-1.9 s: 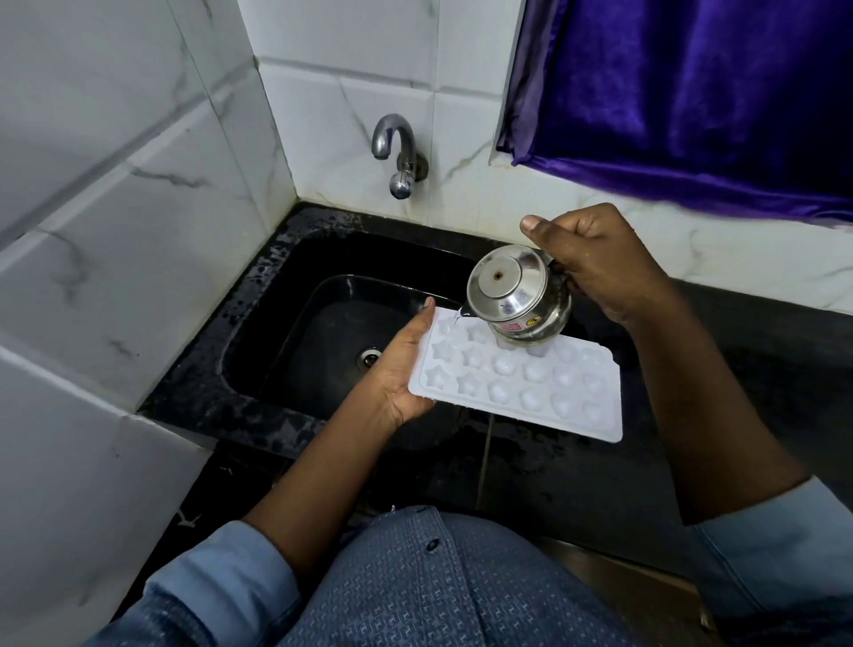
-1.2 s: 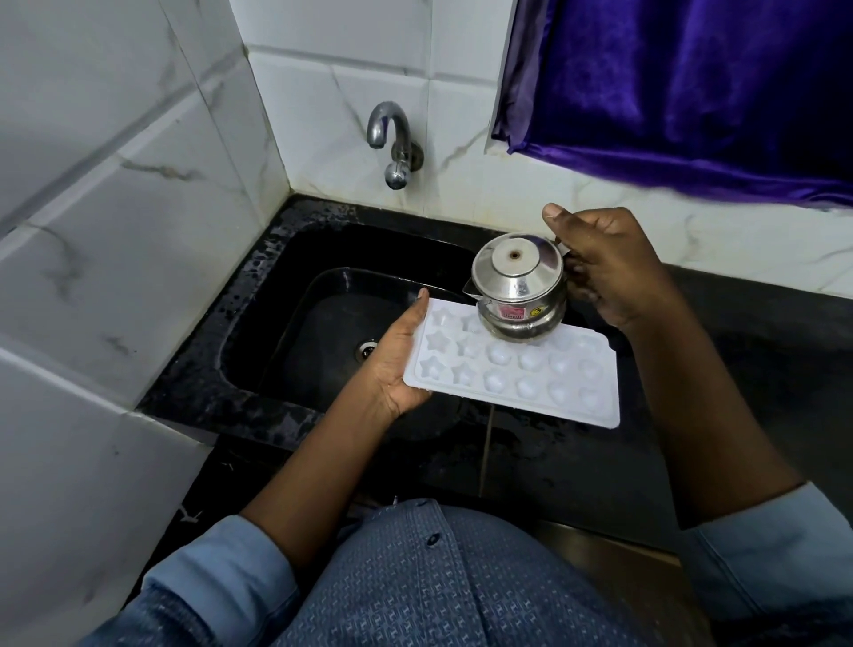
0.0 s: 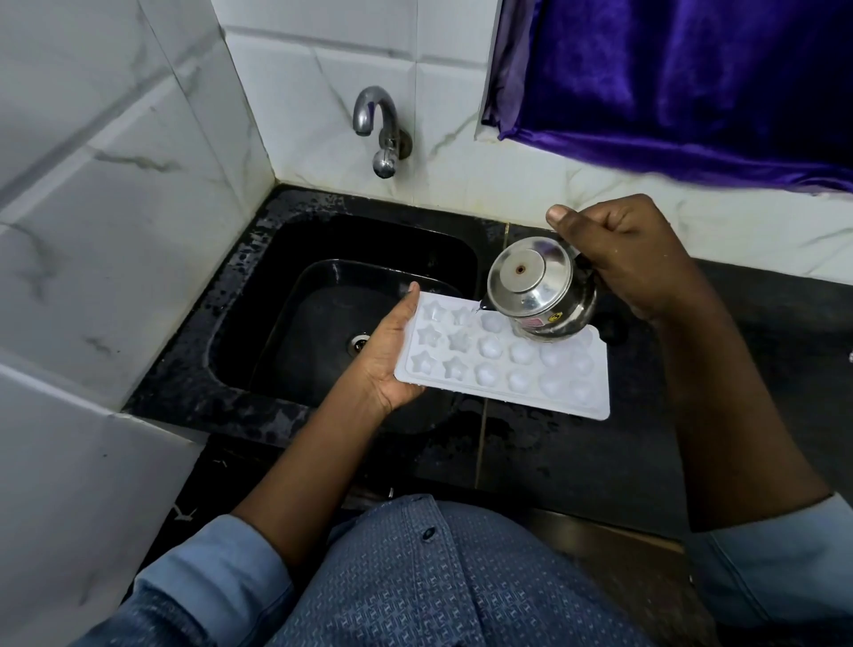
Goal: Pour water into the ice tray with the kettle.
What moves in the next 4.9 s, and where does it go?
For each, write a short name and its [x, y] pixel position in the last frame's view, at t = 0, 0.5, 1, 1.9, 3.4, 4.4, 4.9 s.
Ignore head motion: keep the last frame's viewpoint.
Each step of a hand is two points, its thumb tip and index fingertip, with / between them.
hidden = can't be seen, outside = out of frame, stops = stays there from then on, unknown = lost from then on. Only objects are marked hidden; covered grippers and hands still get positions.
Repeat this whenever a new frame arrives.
white plastic ice tray: [504, 356] [499, 354] [496, 350] [491, 346] [488, 345] [486, 344] [466, 338]
small steel kettle with lid: [541, 288] [551, 286] [565, 299] [564, 286] [596, 307] [631, 305] [606, 303]
left hand: [422, 287]/[467, 314] [416, 286]/[459, 313] [413, 285]/[457, 312] [408, 282]/[454, 309] [406, 281]/[451, 307] [406, 278]/[456, 307] [383, 273]/[440, 301]
right hand: [554, 207]/[602, 260] [584, 201]/[622, 260] [586, 217]/[630, 273] [593, 203]/[628, 265] [624, 230]/[668, 287] [663, 230]/[699, 293] [628, 227]/[662, 289]

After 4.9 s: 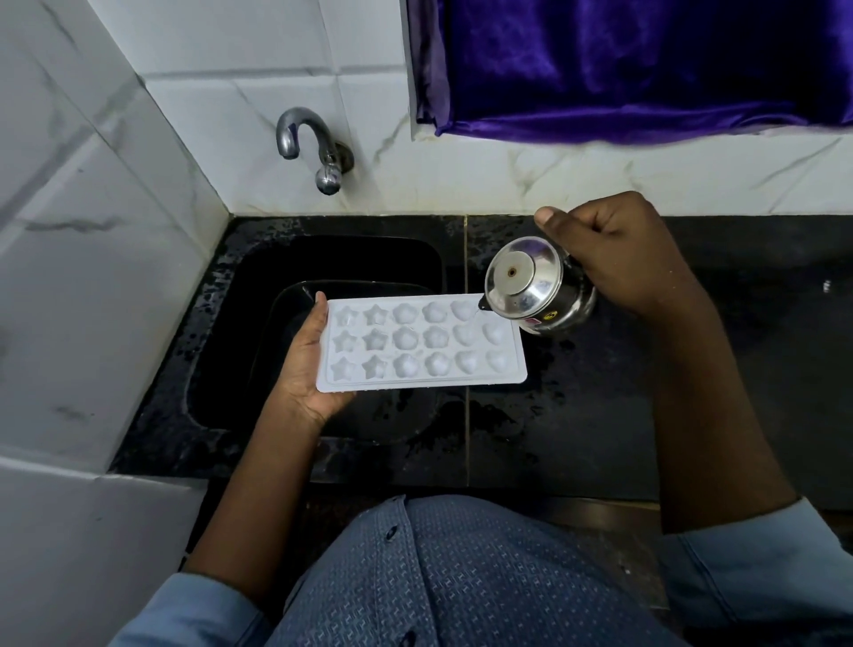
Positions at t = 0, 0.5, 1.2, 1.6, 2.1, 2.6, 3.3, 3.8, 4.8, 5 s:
white plastic ice tray: [421, 341] [407, 344] [390, 343] [377, 344] [375, 344] [379, 347] [369, 342] [370, 339] stops
small steel kettle with lid: [538, 285] [525, 277] [500, 279] [510, 279] [507, 283] [505, 286] [511, 295] [508, 296] [487, 288] [482, 294]
left hand: [326, 294]/[389, 310] [311, 300]/[374, 314] [295, 303]/[357, 314] [278, 307]/[340, 315] [278, 311]/[339, 317] [280, 312]/[343, 319] [271, 311]/[332, 316] [273, 308]/[333, 317] stops
right hand: [541, 207]/[590, 261] [528, 199]/[577, 253] [516, 203]/[555, 255] [511, 207]/[556, 254] [502, 213]/[546, 257] [500, 216]/[548, 260] [511, 225]/[549, 272] [499, 232]/[553, 271] [493, 208]/[544, 260] [477, 218]/[530, 265]

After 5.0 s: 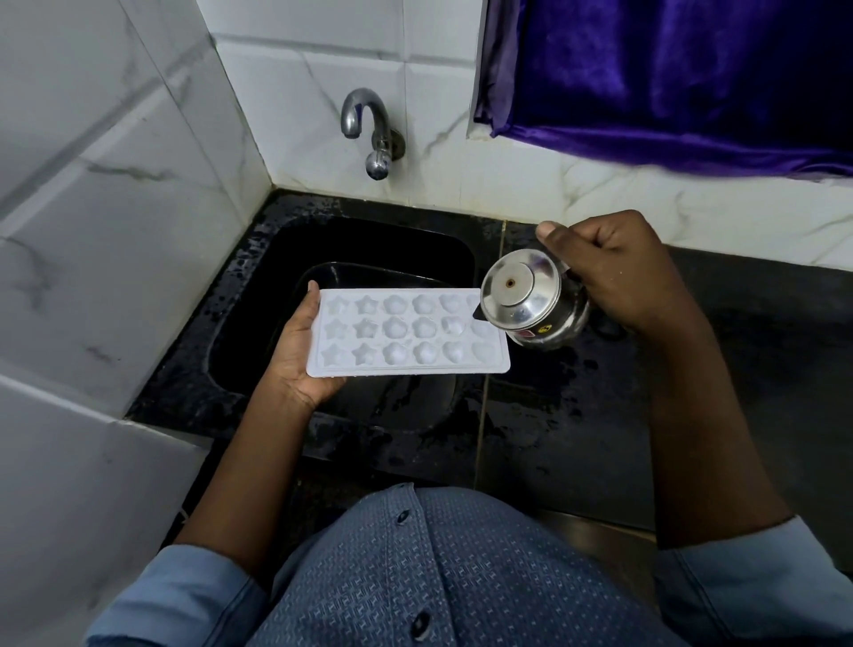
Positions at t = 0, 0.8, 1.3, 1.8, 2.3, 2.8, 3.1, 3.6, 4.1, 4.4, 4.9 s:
white plastic ice tray: [409, 330] [411, 331] [410, 331] [413, 332] [412, 335] [411, 339] [412, 341] [415, 341] [419, 337] [425, 338] [439, 329]
small steel kettle with lid: [534, 299] [530, 302] [525, 298] [502, 305] [500, 307] [500, 313] [491, 306] [470, 317] [469, 306] [476, 303] [474, 296]
left hand: [320, 283]/[373, 301] [321, 284]/[375, 299] [319, 282]/[375, 298] [322, 283]/[377, 300] [319, 284]/[375, 302] [318, 290]/[374, 308] [318, 289]/[377, 308] [322, 291]/[376, 309] [331, 284]/[385, 307] [336, 285]/[394, 306] [348, 280]/[404, 301]
right hand: [544, 222]/[588, 278] [534, 228]/[588, 279] [539, 224]/[587, 278] [499, 232]/[546, 282] [496, 234]/[549, 283] [495, 239]/[549, 287] [508, 230]/[547, 284] [462, 246]/[523, 289] [459, 237]/[520, 279] [467, 235]/[526, 277] [477, 218]/[529, 270]

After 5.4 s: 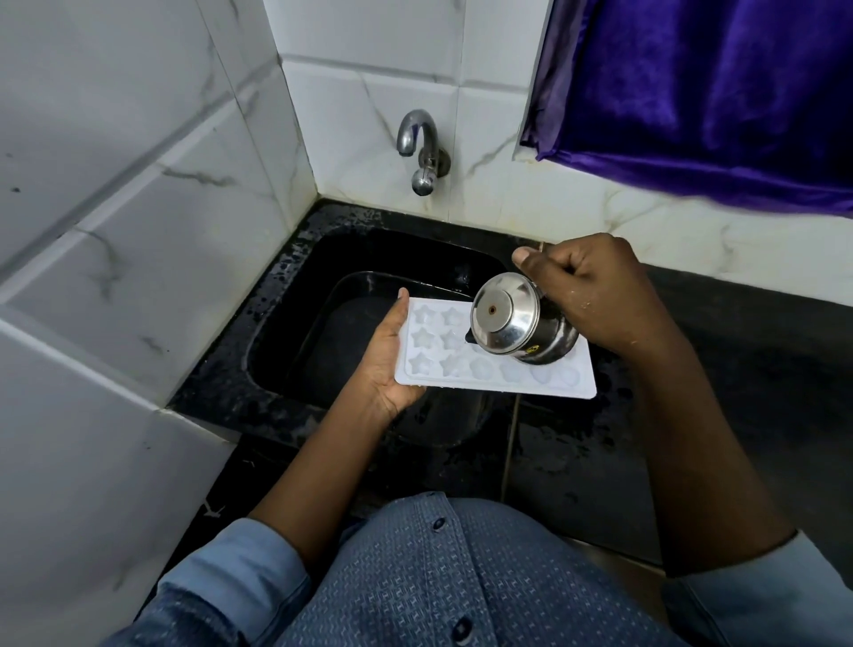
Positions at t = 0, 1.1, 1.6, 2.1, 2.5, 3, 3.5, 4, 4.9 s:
white plastic ice tray: [494, 347] [492, 341] [493, 338] [490, 339] [492, 337] [492, 334] [489, 334] [486, 340] [556, 368]
small steel kettle with lid: [524, 319] [508, 294] [495, 308] [487, 307] [485, 301] [479, 298] [503, 274] [611, 257] [627, 304]
left hand: [410, 294]/[468, 315] [410, 289]/[464, 307] [415, 284]/[451, 297] [417, 285]/[475, 305] [425, 282]/[467, 305] [409, 277]/[433, 297] [408, 280]/[454, 301] [407, 286]/[454, 309] [492, 305]/[525, 334]
right hand: [519, 251]/[572, 299] [538, 220]/[566, 278] [494, 239]/[542, 289] [484, 240]/[532, 288] [486, 234]/[533, 283] [483, 231]/[529, 278] [541, 209]/[562, 252] [678, 220]/[672, 256] [656, 292]/[662, 307]

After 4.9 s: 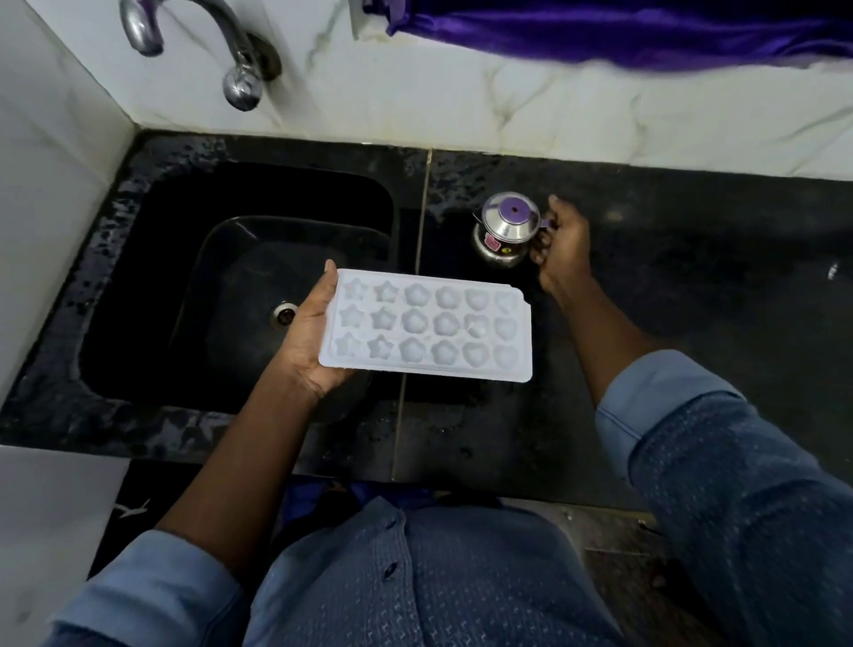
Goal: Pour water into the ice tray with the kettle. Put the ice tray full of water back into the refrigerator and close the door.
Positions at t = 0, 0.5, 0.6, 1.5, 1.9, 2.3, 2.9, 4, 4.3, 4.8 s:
white plastic ice tray: [429, 324] [452, 322] [456, 325] [453, 321] [452, 319] [439, 332] [362, 390] outside outside outside
left hand: [334, 264]/[392, 287] [367, 269]/[423, 289] [373, 272]/[428, 291] [366, 267]/[424, 287] [359, 267]/[420, 285] [334, 283]/[395, 297] [232, 384]/[308, 374] outside outside outside
right hand: [549, 205]/[553, 225] [537, 203]/[538, 224] [538, 207]/[538, 227] [549, 216]/[551, 217] [558, 267]/[543, 271] [557, 263]/[500, 282] [427, 299]/[403, 323] outside outside outside

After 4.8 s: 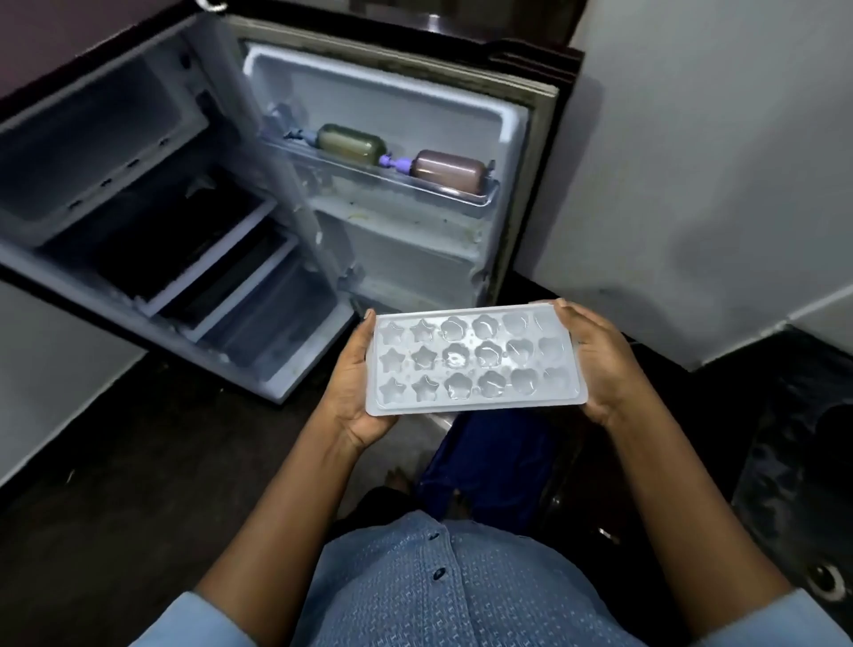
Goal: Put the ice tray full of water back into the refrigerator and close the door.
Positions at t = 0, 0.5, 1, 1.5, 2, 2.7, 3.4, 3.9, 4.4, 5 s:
white plastic ice tray: [473, 358] [345, 345] [244, 312] [177, 267] [149, 226] [124, 202] [93, 171] [80, 166] [66, 161] [60, 157]
left hand: [377, 311]/[426, 327] [236, 336]/[297, 335] [122, 320]/[193, 310] [59, 294]/[119, 277] [64, 278]/[76, 266] [48, 243]/[61, 240] outside/[26, 183] unknown
right hand: [558, 305]/[534, 312] [393, 274]/[387, 281] [278, 240]/[291, 255] [217, 212]/[210, 204] [196, 182]/[173, 169] [149, 146]/[150, 150] [118, 118]/[119, 124] unknown

